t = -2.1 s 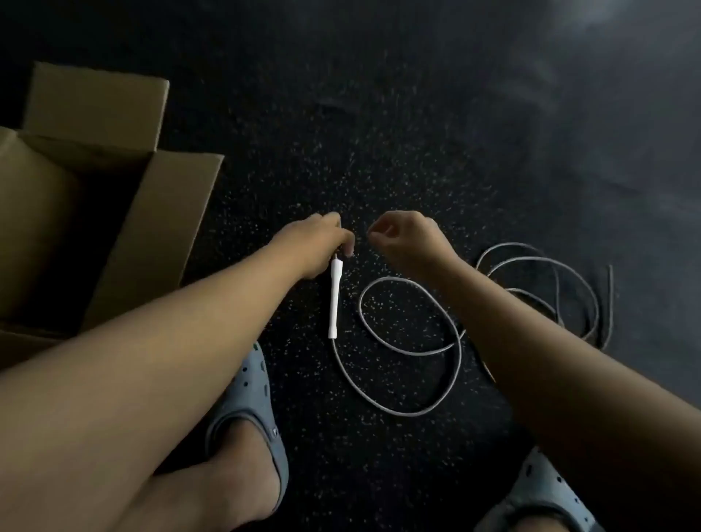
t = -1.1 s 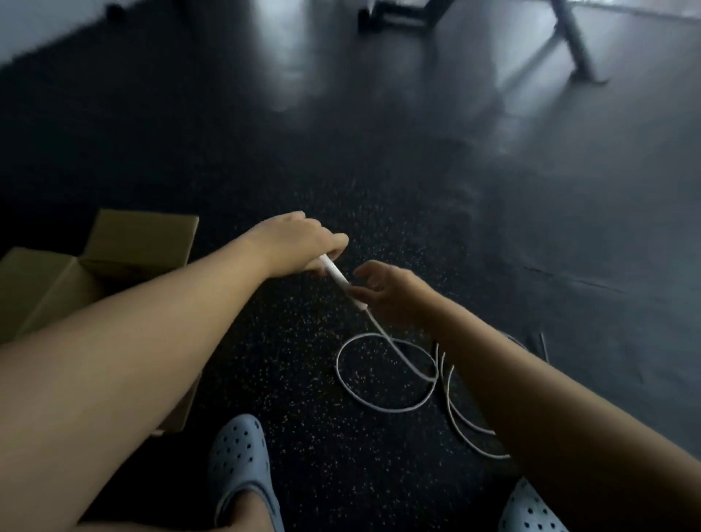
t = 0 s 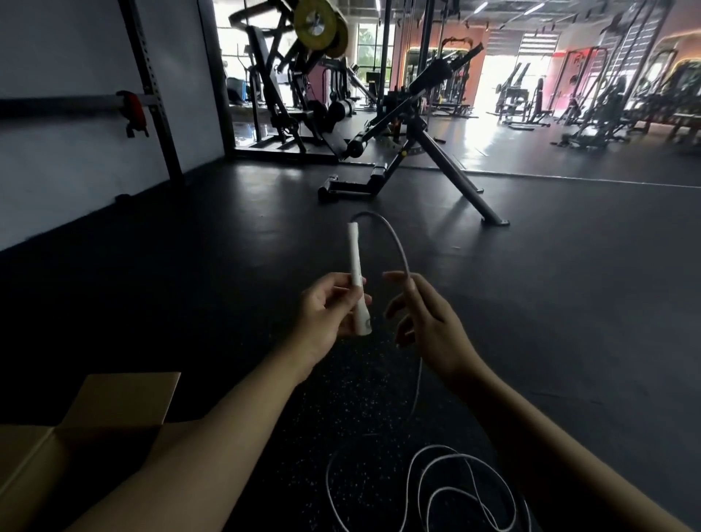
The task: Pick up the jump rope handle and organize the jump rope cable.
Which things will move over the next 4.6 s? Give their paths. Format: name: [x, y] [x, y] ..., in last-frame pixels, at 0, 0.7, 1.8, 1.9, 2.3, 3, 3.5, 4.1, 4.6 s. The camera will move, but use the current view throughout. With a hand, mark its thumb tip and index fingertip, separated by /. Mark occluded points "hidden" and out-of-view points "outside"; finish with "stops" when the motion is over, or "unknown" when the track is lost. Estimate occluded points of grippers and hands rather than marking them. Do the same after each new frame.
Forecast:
gray jump rope with white handle: [357, 279] [381, 290] [352, 231] [359, 233] [367, 220] [380, 274] [348, 221] [381, 219] [378, 254]
left hand: [360, 287]/[365, 281] [393, 292]/[399, 254] [315, 206]/[336, 203] [314, 212]/[334, 208] [319, 215]/[334, 210] [406, 243]/[408, 280] [308, 164]/[338, 182] [346, 194]/[366, 197] [419, 282]/[419, 200]
right hand: [405, 280]/[381, 278] [403, 279]/[387, 284] [391, 255]/[374, 248] [392, 256]/[377, 245] [418, 232]/[404, 227] [402, 260]/[414, 236] [417, 237]/[385, 260] [425, 217]/[400, 229] [381, 243]/[407, 256]

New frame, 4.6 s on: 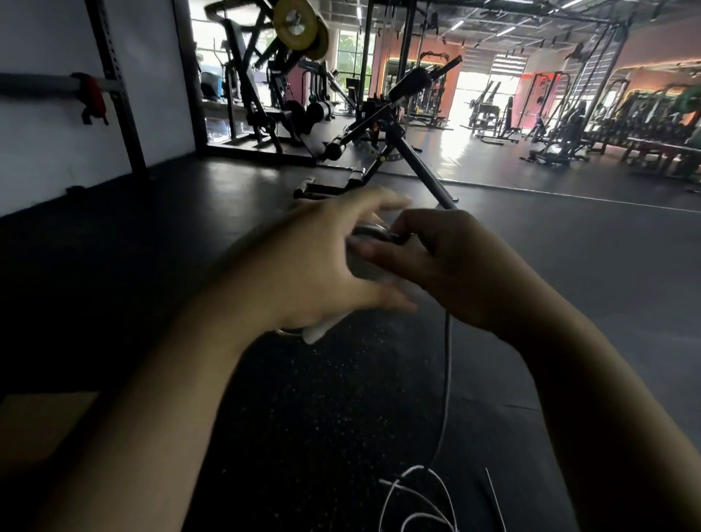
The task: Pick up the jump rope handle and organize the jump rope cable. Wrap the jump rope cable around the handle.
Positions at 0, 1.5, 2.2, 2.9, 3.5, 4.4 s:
gray jump rope with white handle: [361, 269] [368, 211] [337, 328] [306, 231] [376, 243] [383, 337]
left hand: [413, 306]/[411, 202] [340, 187]/[351, 188] [415, 310]/[398, 298] [237, 131]/[284, 169] [335, 194]/[356, 216] [418, 323]/[409, 292]
right hand: [364, 253]/[395, 269] [445, 208]/[420, 216] [391, 270]/[394, 256] [436, 227]/[371, 233] [410, 228]/[403, 249] [371, 272]/[416, 238]

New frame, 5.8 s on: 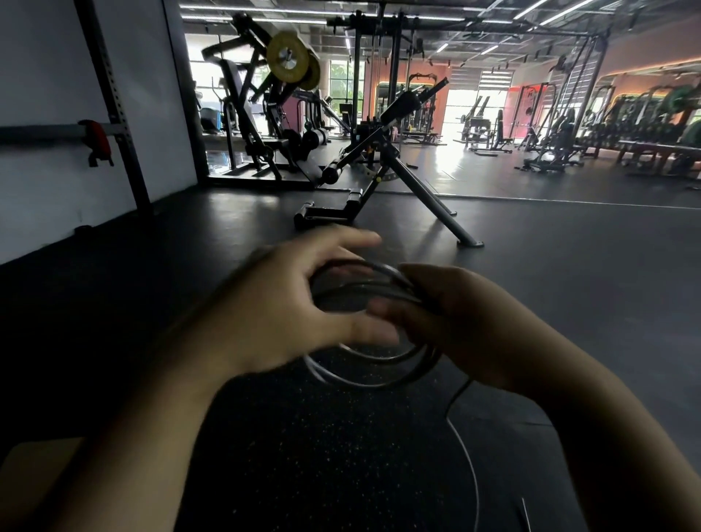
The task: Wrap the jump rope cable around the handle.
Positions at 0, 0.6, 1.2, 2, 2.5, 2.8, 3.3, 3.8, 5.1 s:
gray jump rope with white handle: [361, 307] [349, 340] [310, 278] [377, 284] [428, 316] [431, 190] [365, 150] [376, 252] [388, 135]
left hand: [392, 345]/[386, 262] [381, 269]/[356, 316] [228, 192]/[286, 230] [379, 177]/[324, 38] [460, 301]/[462, 238] [435, 129]/[431, 145] [325, 115]/[351, 152] [396, 231]/[384, 144] [311, 9]/[369, 86]
right hand: [370, 310]/[374, 306] [449, 229]/[435, 277] [353, 274]/[321, 288] [410, 240]/[423, 260] [435, 203]/[460, 189] [557, 98]/[461, 194] [498, 126]/[431, 200] [435, 165]/[437, 233] [458, 75]/[391, 107]

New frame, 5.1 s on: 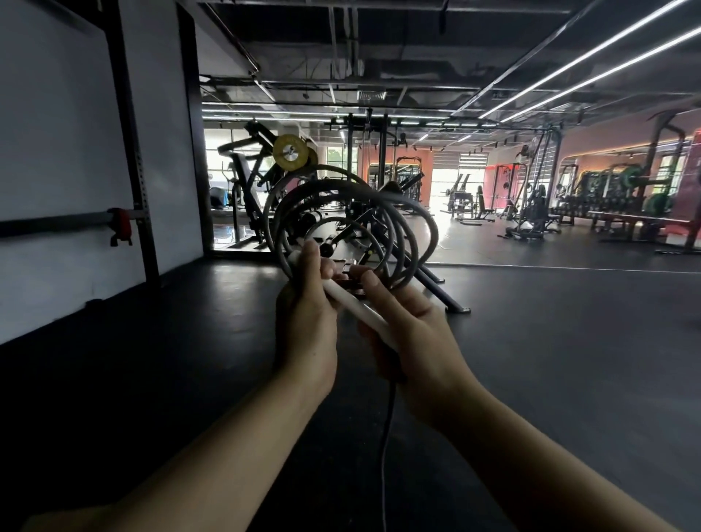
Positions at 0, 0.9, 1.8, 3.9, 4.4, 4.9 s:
gray jump rope with white handle: [342, 294] [384, 351] [373, 360] [325, 308] [345, 268] [357, 295]
left hand: [309, 242]/[334, 271] [376, 327]/[386, 294] [413, 352]/[402, 320] [377, 272]/[352, 298] unknown
right hand: [365, 278]/[343, 282] [397, 328]/[407, 339] [384, 325]/[384, 297] [434, 212]/[416, 262] [380, 231]/[348, 241] [370, 266]/[377, 297]

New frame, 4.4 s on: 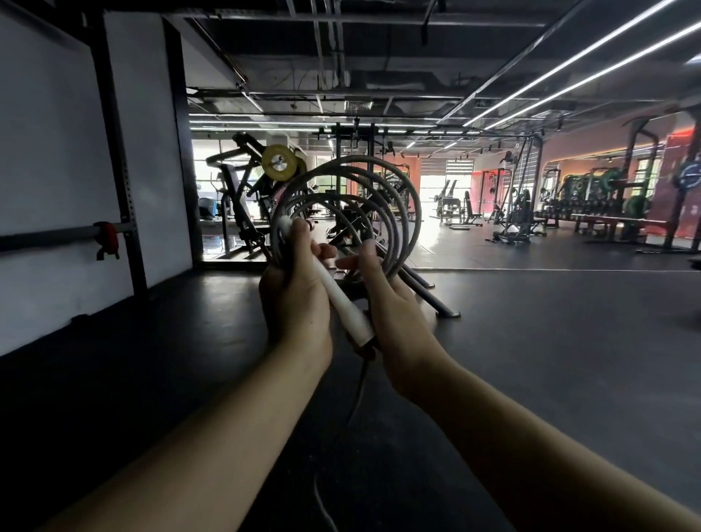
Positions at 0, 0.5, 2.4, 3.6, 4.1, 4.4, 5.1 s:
gray jump rope with white handle: [326, 282] [339, 306] [329, 254] [333, 275] [343, 289] [358, 326] [344, 240]
right hand: [356, 248]/[329, 256] [351, 278]/[358, 307] [372, 240]/[370, 272] [372, 227]/[330, 258] [365, 250]/[374, 279] [364, 274]/[373, 274] [398, 189]/[368, 236]

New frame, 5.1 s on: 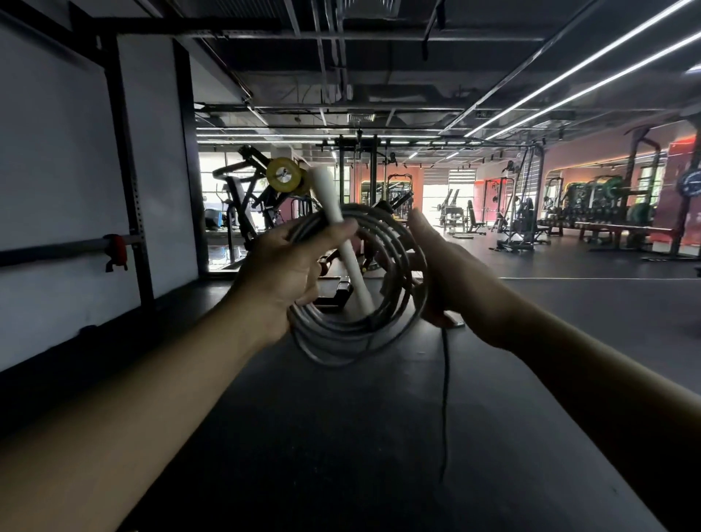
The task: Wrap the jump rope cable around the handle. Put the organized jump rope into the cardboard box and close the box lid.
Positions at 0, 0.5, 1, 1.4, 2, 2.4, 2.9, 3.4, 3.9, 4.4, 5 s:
gray jump rope with white handle: [348, 258] [323, 258] [344, 321] [331, 332] [326, 278] [328, 298] [368, 329] [373, 361] [366, 318] [337, 267] [123, 349]
left hand: [349, 223]/[346, 231] [309, 234]/[314, 241] [378, 315]/[372, 234] [368, 306]/[356, 311] [313, 209]/[322, 227] [289, 242]/[316, 261] [375, 305]/[362, 210] [405, 349]/[401, 274] [375, 302]/[376, 249] [322, 239]/[325, 250] [87, 329]/[75, 320]
right hand: [398, 213]/[371, 254] [374, 249]/[366, 269] [355, 271]/[355, 273] [376, 265]/[384, 260] [374, 247]/[336, 280] [346, 262]/[329, 301] [381, 285]/[395, 299] [384, 313]/[387, 310] [364, 238]/[382, 268] [379, 242]/[354, 289] [160, 328]/[140, 358]

